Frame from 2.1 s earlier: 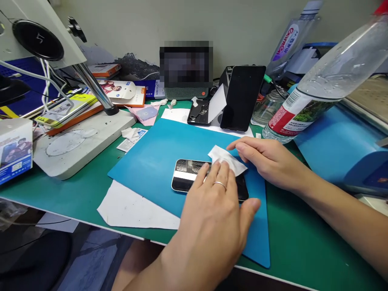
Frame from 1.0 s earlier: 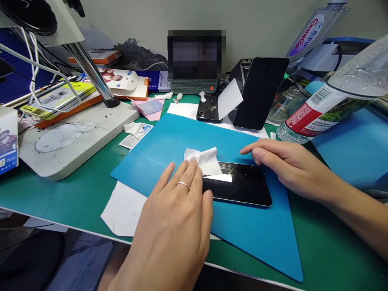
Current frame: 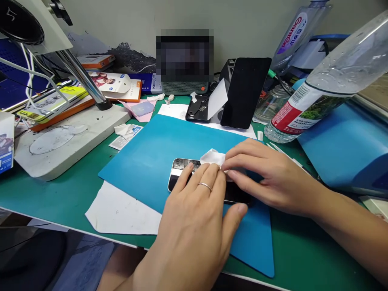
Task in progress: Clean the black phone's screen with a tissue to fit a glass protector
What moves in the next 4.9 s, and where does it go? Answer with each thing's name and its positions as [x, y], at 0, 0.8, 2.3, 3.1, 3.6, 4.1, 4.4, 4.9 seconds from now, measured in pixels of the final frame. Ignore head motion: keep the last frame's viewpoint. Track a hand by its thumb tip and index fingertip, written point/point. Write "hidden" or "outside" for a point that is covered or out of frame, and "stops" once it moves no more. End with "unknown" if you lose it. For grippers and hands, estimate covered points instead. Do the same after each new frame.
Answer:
white tissue: [213, 159] [201, 161] [203, 176] [223, 167] [179, 170] [192, 174] [200, 170] [209, 173]
left hand: [245, 198]/[231, 172] [218, 195]/[213, 168] [234, 222]/[215, 189] [249, 206]/[246, 186] [195, 200]/[192, 168] [218, 212]/[208, 179] [213, 198]/[209, 181] [214, 189]/[209, 171]
right hand: [230, 171]/[221, 172] [218, 179]/[202, 173] [284, 170]/[213, 159] [304, 117]/[223, 145] [336, 124]/[229, 146] [303, 125]/[224, 150] [314, 126]/[225, 151] [319, 129]/[225, 151]

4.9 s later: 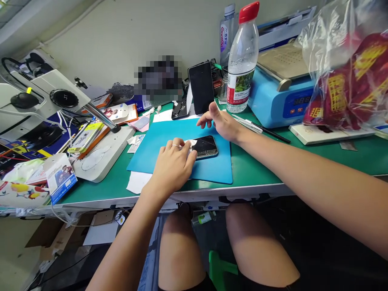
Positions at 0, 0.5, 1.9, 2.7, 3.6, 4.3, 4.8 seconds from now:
white tissue: [190, 144] [189, 146] [187, 154] [179, 155] stops
left hand: [193, 150]/[192, 145] [190, 154]/[190, 147] [183, 160]/[186, 148] [182, 164]/[179, 152] stops
right hand: [216, 98]/[197, 128] [214, 99]/[196, 129] [213, 98]/[196, 129] [211, 99]/[196, 129] [190, 125]/[196, 136] [197, 163]/[191, 141] [196, 161]/[192, 141]

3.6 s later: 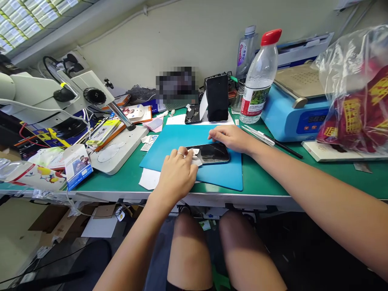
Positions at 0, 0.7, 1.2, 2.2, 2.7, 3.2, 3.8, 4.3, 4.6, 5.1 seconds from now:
white tissue: [195, 156] [193, 158] [193, 158] [202, 158] [200, 156] [188, 156] [201, 148] [186, 151] [189, 155] [194, 150]
left hand: [195, 165]/[192, 154] [194, 167]/[191, 155] [195, 167]/[192, 156] [204, 168]/[201, 156] [201, 164]/[198, 153] [191, 164]/[188, 154] [230, 156]/[222, 144] [205, 162]/[201, 148] [208, 166]/[198, 152] [213, 164]/[209, 150]
right hand: [206, 132]/[208, 143] [208, 169]/[203, 147] [207, 166]/[203, 147] [206, 167]/[202, 144] [207, 167]/[202, 144] [207, 156]/[201, 145] [217, 132]/[204, 143] [215, 133]/[205, 144] [211, 134]/[205, 145] [204, 138]/[210, 145]

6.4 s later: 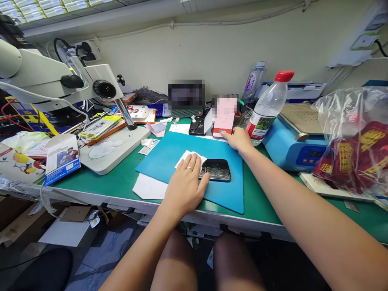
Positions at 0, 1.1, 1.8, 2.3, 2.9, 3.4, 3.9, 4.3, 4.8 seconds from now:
white tissue: [190, 159] [213, 161] [217, 160] [194, 164] [205, 169] [217, 165] [191, 165] [217, 165] [179, 162]
left hand: [207, 172]/[200, 156] [241, 179]/[228, 159] [241, 179]/[233, 163] [207, 178]/[204, 162] [217, 185]/[209, 167] [234, 180]/[227, 163] [203, 177]/[194, 160] [259, 198]/[228, 161] [196, 173]/[188, 157]
right hand: [221, 132]/[226, 132] [232, 153]/[216, 154] [236, 147]/[219, 154] [236, 146]/[218, 156] [239, 146]/[219, 157] [239, 145]/[218, 157] [239, 145]/[217, 155] [241, 142]/[217, 154] [233, 144]/[216, 154]

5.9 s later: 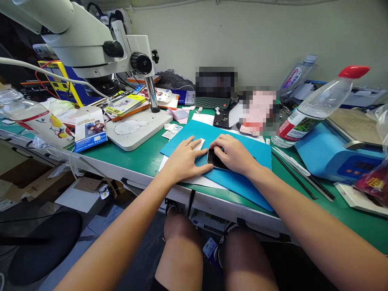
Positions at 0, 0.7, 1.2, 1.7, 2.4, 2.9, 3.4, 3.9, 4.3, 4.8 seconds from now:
white tissue: [198, 144] [206, 146] [208, 145] [211, 145] [219, 152] [219, 152] [219, 152] [219, 149] [234, 155] [273, 168]
clear glass screen protector: [222, 161] [220, 162] [221, 161] [221, 161] [231, 150] [226, 147] [225, 144] [224, 145] [225, 148] [226, 148]
left hand: [211, 167]/[209, 150] [211, 167]/[209, 151] [211, 168]/[208, 152] [211, 165]/[210, 145] [217, 154]/[214, 152] [218, 138]/[208, 148] [208, 138]/[206, 134] [202, 148]/[200, 143] [209, 148]/[207, 142] [257, 195]/[246, 166]
right hand: [214, 145]/[209, 151] [213, 144]/[209, 149] [213, 145]/[209, 149] [214, 142]/[210, 147] [226, 134]/[221, 135] [262, 133]/[250, 147] [256, 136]/[252, 147] [250, 134]/[242, 140] [256, 132]/[242, 140] [268, 132]/[244, 140]

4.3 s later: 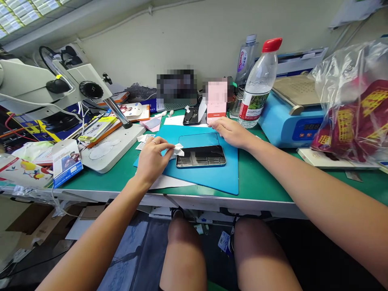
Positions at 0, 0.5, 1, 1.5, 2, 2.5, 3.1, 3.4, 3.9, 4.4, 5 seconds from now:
white tissue: [178, 150] [208, 153] [206, 148] [214, 149] [226, 155] [191, 163] [182, 148] [208, 148] [214, 160] [184, 151] [222, 149]
left hand: [176, 147]/[174, 142] [219, 180]/[211, 155] [205, 163]/[198, 148] [212, 158]/[210, 151] [253, 174]/[231, 155] [201, 179]/[192, 163] [191, 158]/[183, 149] [228, 158]/[212, 146] [229, 180]/[214, 158] [187, 159]/[183, 150] [248, 163]/[225, 146]
right hand: [210, 121]/[208, 130] [215, 119]/[208, 131] [220, 117]/[210, 129] stops

